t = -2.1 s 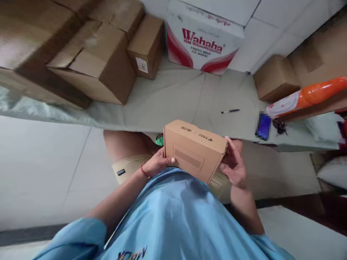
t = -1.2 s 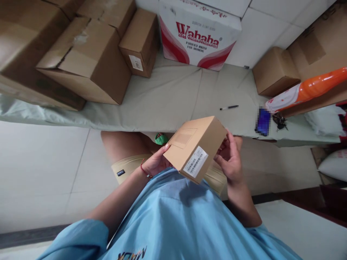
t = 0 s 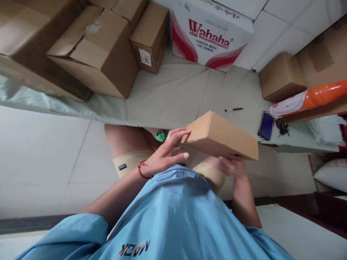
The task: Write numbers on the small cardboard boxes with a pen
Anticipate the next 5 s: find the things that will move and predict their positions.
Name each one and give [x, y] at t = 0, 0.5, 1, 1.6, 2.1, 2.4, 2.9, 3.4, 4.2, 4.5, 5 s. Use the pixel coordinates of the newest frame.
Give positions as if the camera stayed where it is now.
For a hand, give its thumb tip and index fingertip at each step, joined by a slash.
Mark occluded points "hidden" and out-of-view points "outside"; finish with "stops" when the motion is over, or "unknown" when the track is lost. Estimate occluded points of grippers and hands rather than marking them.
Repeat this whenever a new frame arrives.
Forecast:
flat printed cardboard box: [220, 137] [206, 131] [196, 119] stops
black and clear pen: [234, 110] [234, 110] [234, 110] [233, 110] [231, 107] [229, 104] [228, 112] stops
left hand: [190, 155]/[193, 134] [181, 148]/[182, 133] [177, 142]/[172, 129] [204, 128]/[207, 120] stops
right hand: [219, 157]/[220, 152] [221, 147]/[221, 135] [212, 134]/[210, 135] [238, 113]/[237, 106] unknown

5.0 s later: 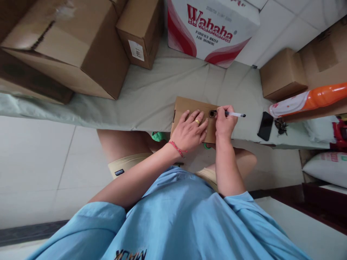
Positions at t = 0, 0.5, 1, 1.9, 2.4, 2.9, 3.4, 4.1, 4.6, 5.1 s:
black and clear pen: [230, 113] [229, 113] [230, 114] [230, 116] [227, 116] [244, 121] [241, 115] stops
black smartphone: [266, 126] [266, 126] [266, 126] [266, 126] [266, 126] [266, 126] [266, 126] [263, 126] [257, 134] [216, 136]
left hand: [206, 129]/[208, 121] [205, 129]/[208, 120] [206, 130]/[208, 121] [205, 130]/[208, 121] [205, 130]/[208, 121] [205, 129]/[208, 121] [204, 128]/[205, 121] [188, 141]/[194, 129] stops
right hand: [220, 108]/[218, 112] [220, 108]/[219, 112] [223, 109]/[221, 112] [222, 113]/[221, 117] [219, 111]/[217, 116] [240, 116]/[239, 113] [248, 123]/[260, 117] [252, 129]/[267, 133] [250, 135]/[254, 138] [205, 148]/[222, 133]

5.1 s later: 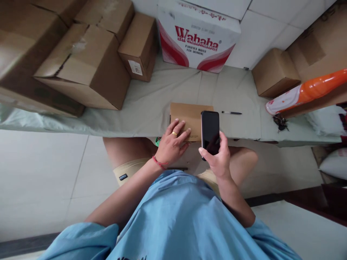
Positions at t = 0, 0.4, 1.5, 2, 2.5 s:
black smartphone: [210, 134] [209, 133] [218, 131] [269, 127] [271, 127]
right hand: [201, 147]/[217, 132] [198, 144]/[218, 129] [205, 141]/[227, 130] [257, 131]/[268, 132] [263, 128]/[273, 129]

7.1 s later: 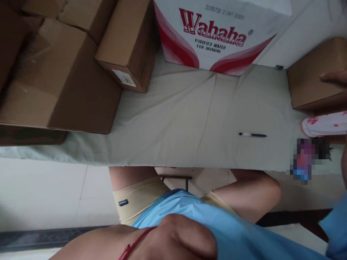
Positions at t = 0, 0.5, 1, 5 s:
plain cardboard box with torn corner: hidden hidden [321, 117] [192, 202]

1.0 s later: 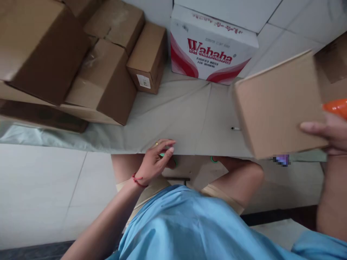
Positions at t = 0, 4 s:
plain cardboard box with torn corner: [279, 106] [198, 172]
left hand: [173, 147]/[176, 143] [183, 170]/[192, 169]
right hand: [291, 132]/[277, 120] [240, 191]/[226, 165]

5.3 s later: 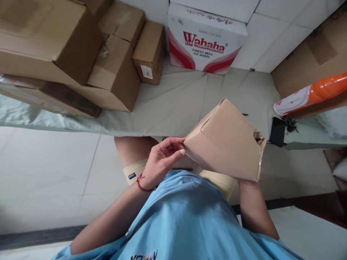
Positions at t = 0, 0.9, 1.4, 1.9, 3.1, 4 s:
black and clear pen: [245, 114] [245, 114] [236, 113] [251, 100] [230, 102] [240, 104]
plain cardboard box with torn corner: [226, 141] [207, 145] [201, 141] [195, 135] [193, 138] [193, 139]
left hand: [187, 150]/[185, 141] [196, 175]/[173, 121] unknown
right hand: [259, 141]/[238, 135] [221, 144]/[222, 137] [241, 115]/[238, 109] [244, 97]/[243, 100] [206, 103]/[208, 107] [217, 106]/[216, 110]

